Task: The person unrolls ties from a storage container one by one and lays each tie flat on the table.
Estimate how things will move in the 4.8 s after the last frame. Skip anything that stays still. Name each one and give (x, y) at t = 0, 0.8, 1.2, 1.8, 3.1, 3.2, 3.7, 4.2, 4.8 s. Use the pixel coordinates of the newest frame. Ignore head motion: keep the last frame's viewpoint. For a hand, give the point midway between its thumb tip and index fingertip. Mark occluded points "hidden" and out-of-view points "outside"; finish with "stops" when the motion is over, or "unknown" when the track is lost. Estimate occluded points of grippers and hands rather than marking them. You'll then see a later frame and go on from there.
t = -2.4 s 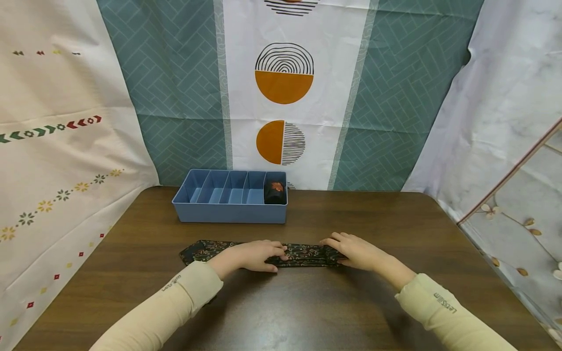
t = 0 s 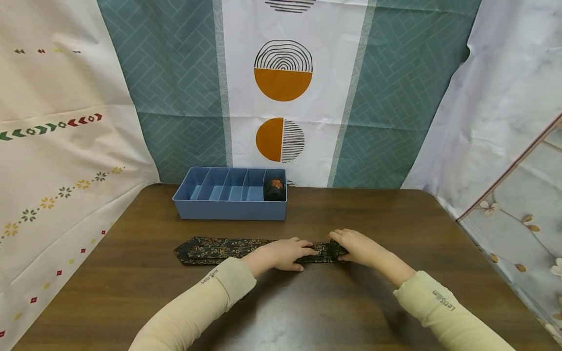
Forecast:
dark tie with small floral pattern: (250, 247) (251, 246) (248, 245) (243, 243) (240, 241) (241, 241) (256, 244) (261, 245) (264, 247)
left hand: (309, 262) (308, 263) (304, 262) (299, 261) (296, 255) (300, 254) (322, 253) stops
right hand: (332, 252) (339, 253) (339, 252) (341, 253) (342, 252) (342, 252) (343, 252) (351, 253) (354, 252)

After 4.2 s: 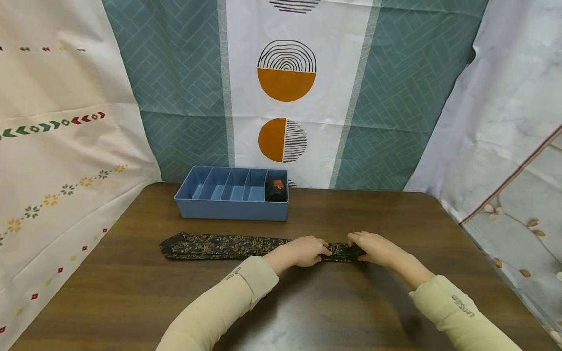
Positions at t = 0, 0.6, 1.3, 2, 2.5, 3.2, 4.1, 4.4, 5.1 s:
dark tie with small floral pattern: (262, 246) (265, 247) (266, 246) (269, 245) (270, 245) (273, 245) (274, 245) (276, 244) (281, 247)
left hand: (325, 258) (325, 258) (325, 258) (326, 258) (326, 258) (325, 257) (323, 257) (327, 257) (370, 253)
right hand: (352, 255) (356, 253) (362, 257) (368, 259) (374, 260) (381, 262) (388, 255) (390, 256) unknown

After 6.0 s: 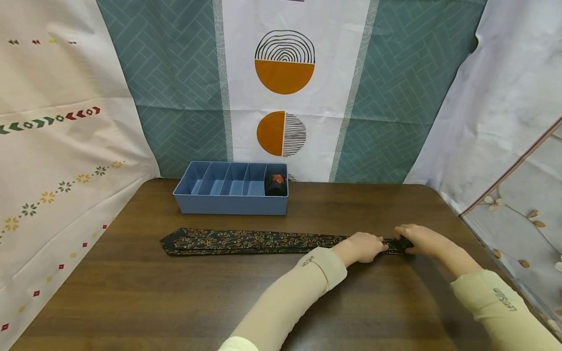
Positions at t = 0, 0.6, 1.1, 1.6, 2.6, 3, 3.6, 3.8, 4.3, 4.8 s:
dark tie with small floral pattern: (285, 243) (288, 243) (290, 243) (293, 244) stops
left hand: (382, 254) (383, 254) (384, 255) (384, 255) (384, 255) (384, 256) (385, 257) (385, 259) (371, 264) (335, 268)
right hand: (400, 248) (403, 248) (410, 247) (416, 250) (428, 251) (428, 247) (432, 245) (431, 244) (429, 245) (420, 247)

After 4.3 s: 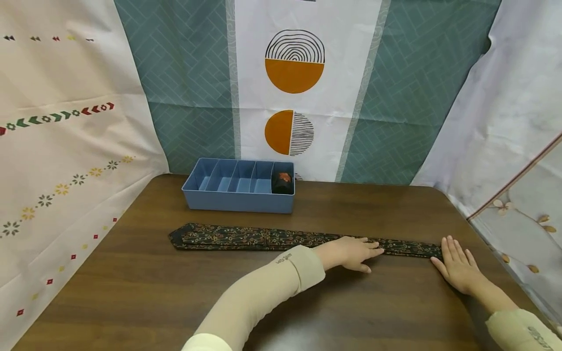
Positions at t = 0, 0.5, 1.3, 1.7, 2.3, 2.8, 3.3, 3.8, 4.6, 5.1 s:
left hand: (376, 264) (340, 267) (274, 241) (240, 216) (240, 181) (250, 175) unknown
right hand: (435, 246) (426, 248) (353, 231) (317, 214) (289, 198) (287, 191) (285, 190) (277, 183) stops

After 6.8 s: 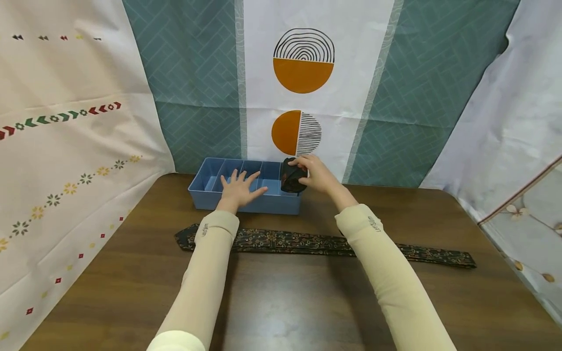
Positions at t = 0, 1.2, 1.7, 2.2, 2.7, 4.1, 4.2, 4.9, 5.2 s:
navy tie with large orange flowers: (293, 175) (309, 192) (317, 211) (317, 237) (315, 261) (311, 266) stops
left hand: (259, 180) (270, 182) (276, 198) (286, 218) (290, 238) (301, 264) (299, 265) (284, 271) (282, 273)
right hand: (291, 172) (309, 190) (318, 208) (319, 235) (315, 256) (315, 266) stops

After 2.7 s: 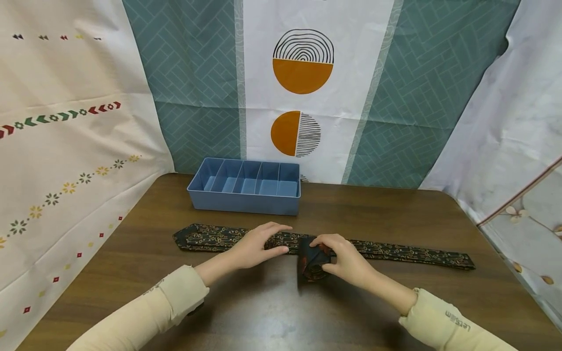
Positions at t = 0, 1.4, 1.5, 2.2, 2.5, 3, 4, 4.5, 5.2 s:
navy tie with large orange flowers: (313, 261) (309, 266) (309, 268) (307, 270) (307, 270) (310, 272) (317, 275) (315, 275) (312, 274)
left hand: (289, 238) (299, 265) (297, 265) (282, 271) (280, 273) (286, 276) (306, 276) (300, 277) (292, 278)
right hand: (314, 257) (313, 266) (314, 267) (312, 265) (313, 267) (317, 270) (325, 272) stops

